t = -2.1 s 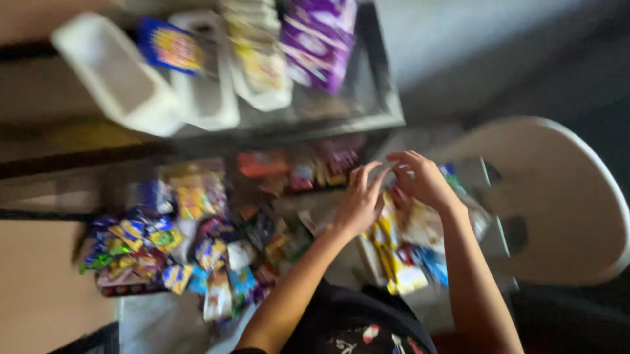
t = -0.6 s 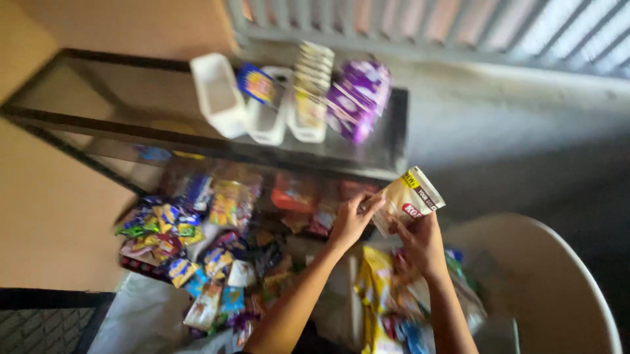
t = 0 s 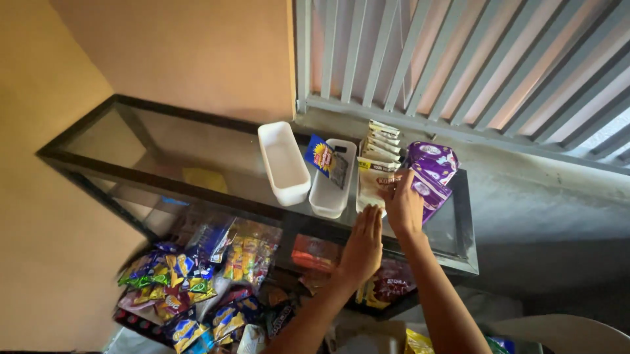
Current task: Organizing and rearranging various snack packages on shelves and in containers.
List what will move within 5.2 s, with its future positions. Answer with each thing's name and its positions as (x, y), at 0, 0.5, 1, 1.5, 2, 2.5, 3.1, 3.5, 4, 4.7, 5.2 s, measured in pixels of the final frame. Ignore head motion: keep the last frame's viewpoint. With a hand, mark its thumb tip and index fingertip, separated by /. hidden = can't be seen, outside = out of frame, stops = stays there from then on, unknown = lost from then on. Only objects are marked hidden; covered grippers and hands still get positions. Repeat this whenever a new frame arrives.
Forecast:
cream Kopiko coffee sachet: outside outside outside (491, 353) (476, 343) (494, 323) (388, 178) (360, 191) (369, 190) (340, 179) (340, 179)
left hand: (377, 240)/(377, 209) (374, 238)/(376, 208) (399, 248)/(404, 216) (444, 353)/(468, 348) (443, 334)/(437, 322) (462, 326)/(464, 311) (364, 238)/(362, 209) (370, 241)/(367, 210) (369, 240)/(369, 211) (436, 346)/(446, 319) outside/(441, 350)
right hand: (382, 189)/(399, 174) (379, 187)/(385, 168) (432, 237)/(432, 215) outside outside (480, 336)/(472, 329) (384, 196)/(412, 182) (368, 203)/(375, 176) (375, 206)/(389, 174) outside/(494, 345) outside

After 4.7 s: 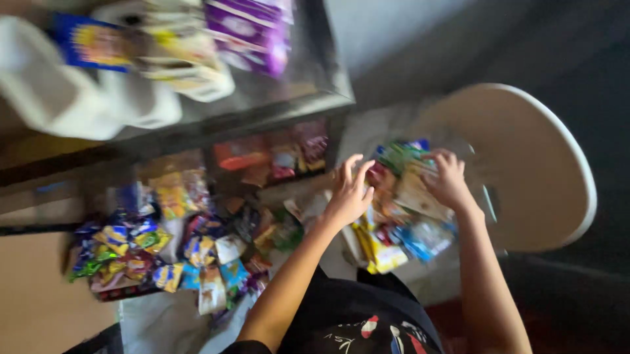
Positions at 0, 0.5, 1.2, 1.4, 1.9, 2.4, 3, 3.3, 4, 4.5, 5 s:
cream Kopiko coffee sachet: (423, 192) (420, 175) (405, 152) (347, 140) (209, 70) (191, 60) (197, 78) (181, 76) (196, 79) (198, 81) (164, 84)
left hand: (370, 187)/(370, 160) (403, 190)/(391, 179) (388, 171)/(384, 166) (331, 153)/(321, 143) (211, 124)/(210, 100) (209, 123)/(206, 96) (202, 120)/(201, 100) (204, 121)/(203, 101) (210, 122)/(213, 98) (210, 115)/(207, 97) (322, 161)/(323, 147)
right hand: (423, 175)/(424, 156) (423, 215)/(429, 194) (403, 174)/(401, 166) (353, 157)/(350, 141) (220, 82)/(221, 63) (213, 71)/(210, 51) (227, 86)/(212, 61) (182, 89)/(180, 60) (205, 77)/(202, 51) (199, 97)/(187, 67) (422, 171)/(418, 164)

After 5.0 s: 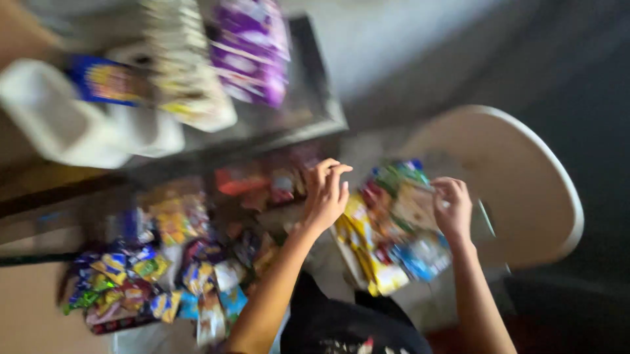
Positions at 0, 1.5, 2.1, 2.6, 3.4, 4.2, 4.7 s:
cream Kopiko coffee sachet: (415, 206) (377, 161) (227, 102) (210, 85) (206, 102) (214, 108) (212, 115)
left hand: (344, 182)/(346, 167) (360, 181)/(351, 174) (235, 141)/(228, 130) (225, 137)/(227, 129) (207, 139)/(214, 128) (181, 85)/(189, 78) (192, 75)/(197, 76)
right hand: (438, 191)/(434, 184) (374, 194)/(374, 175) (216, 126)/(217, 114) (210, 104)/(214, 99) (217, 121)/(218, 99) (223, 124)/(230, 103) (219, 127)/(236, 114)

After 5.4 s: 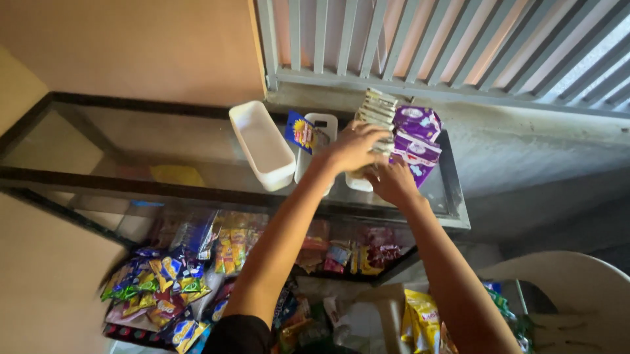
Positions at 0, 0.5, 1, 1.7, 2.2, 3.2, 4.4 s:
cream Kopiko coffee sachet: (362, 171) (368, 171) (366, 166) (367, 173) (367, 173) (363, 170) (302, 180)
white bin of coffee sachets: (371, 141) (371, 141) (369, 144) (363, 145) (363, 145) (365, 148) (305, 148)
white plastic bin: (261, 142) (261, 142) (275, 142) (270, 136) (264, 129) (423, 165) (375, 159)
stack of white plastic bins: (276, 181) (276, 181) (297, 176) (282, 179) (282, 193) stops
left hand: (382, 158)/(384, 142) (366, 175)/(384, 140) (291, 179)/(296, 163) (278, 173)/(278, 161) (277, 160)/(286, 150) (364, 192)/(368, 182) (442, 325)/(454, 313)
right hand: (363, 174)/(370, 166) (367, 192)/(383, 167) (371, 171)/(383, 154) (374, 190)/(390, 170) (364, 191)/(377, 162) (427, 215)/(426, 202) (461, 311)/(466, 292)

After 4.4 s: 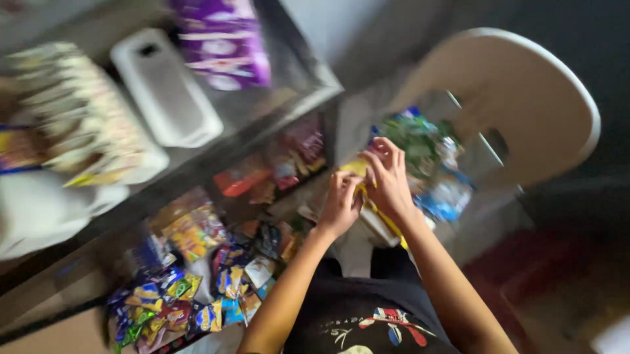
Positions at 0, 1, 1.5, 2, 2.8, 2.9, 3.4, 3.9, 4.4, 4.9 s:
white plastic bin: (165, 88) (165, 88) (165, 88) (165, 100) (174, 101) (165, 99) (140, 101) stops
teal snack packet: (445, 197) (424, 185) (406, 159) (168, 84) (121, 63) (78, 67) stops
teal snack packet: hidden (441, 180) hidden hidden hidden hidden hidden (412, 203) (412, 197) (395, 173)
left hand: (361, 193)/(363, 178) (402, 193)/(399, 189) (382, 160)/(392, 143) (217, 150)/(184, 128) (210, 148)/(210, 131) (204, 150)/(198, 125) (372, 200)/(378, 187) (398, 225)/(402, 217) (401, 209)/(399, 207) (383, 184)/(379, 179)
right hand: (368, 173)/(361, 154) (444, 195)/(439, 187) (412, 177)/(419, 128) (193, 80)/(206, 28) (146, 56)/(103, 0) (124, 40)/outside (388, 155)/(379, 148) (428, 222)/(422, 210) (432, 208)/(422, 203) (413, 191)/(421, 161)

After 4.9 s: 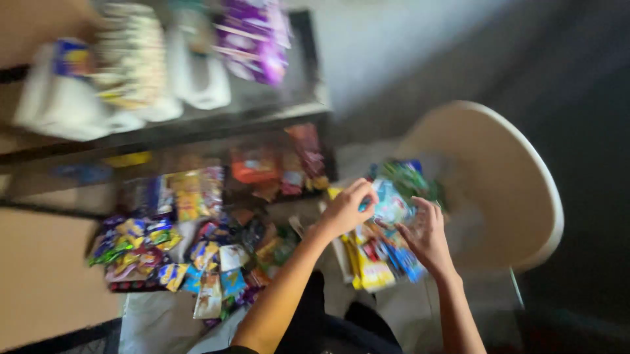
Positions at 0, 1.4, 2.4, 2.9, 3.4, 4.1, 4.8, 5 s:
white plastic bin: (199, 67) (191, 88) (173, 107) stops
white plastic bin: (51, 93) (51, 93) (51, 93) (51, 93) (51, 93) (51, 93) (18, 139) (17, 136)
teal snack packet: (389, 204) (202, 58) (163, 69) stops
green Milo sachet: (384, 204) (384, 204) (384, 204) (382, 216) (384, 225) (303, 181) (137, 148) (131, 152)
left hand: (373, 206)/(371, 200) (209, 142)/(202, 115) (349, 236)/(361, 230) (371, 227)/(376, 224) (358, 219)/(374, 224) (269, 194)/(276, 188) (41, 176)/(35, 165) (39, 169)/(30, 163)
right hand: (399, 223)/(414, 199) (222, 54)/(229, 14) (389, 248)/(390, 238) (388, 241)/(390, 219) (406, 260)/(396, 238) (299, 193)/(300, 196) (87, 161)/(72, 138) (79, 165)/(60, 143)

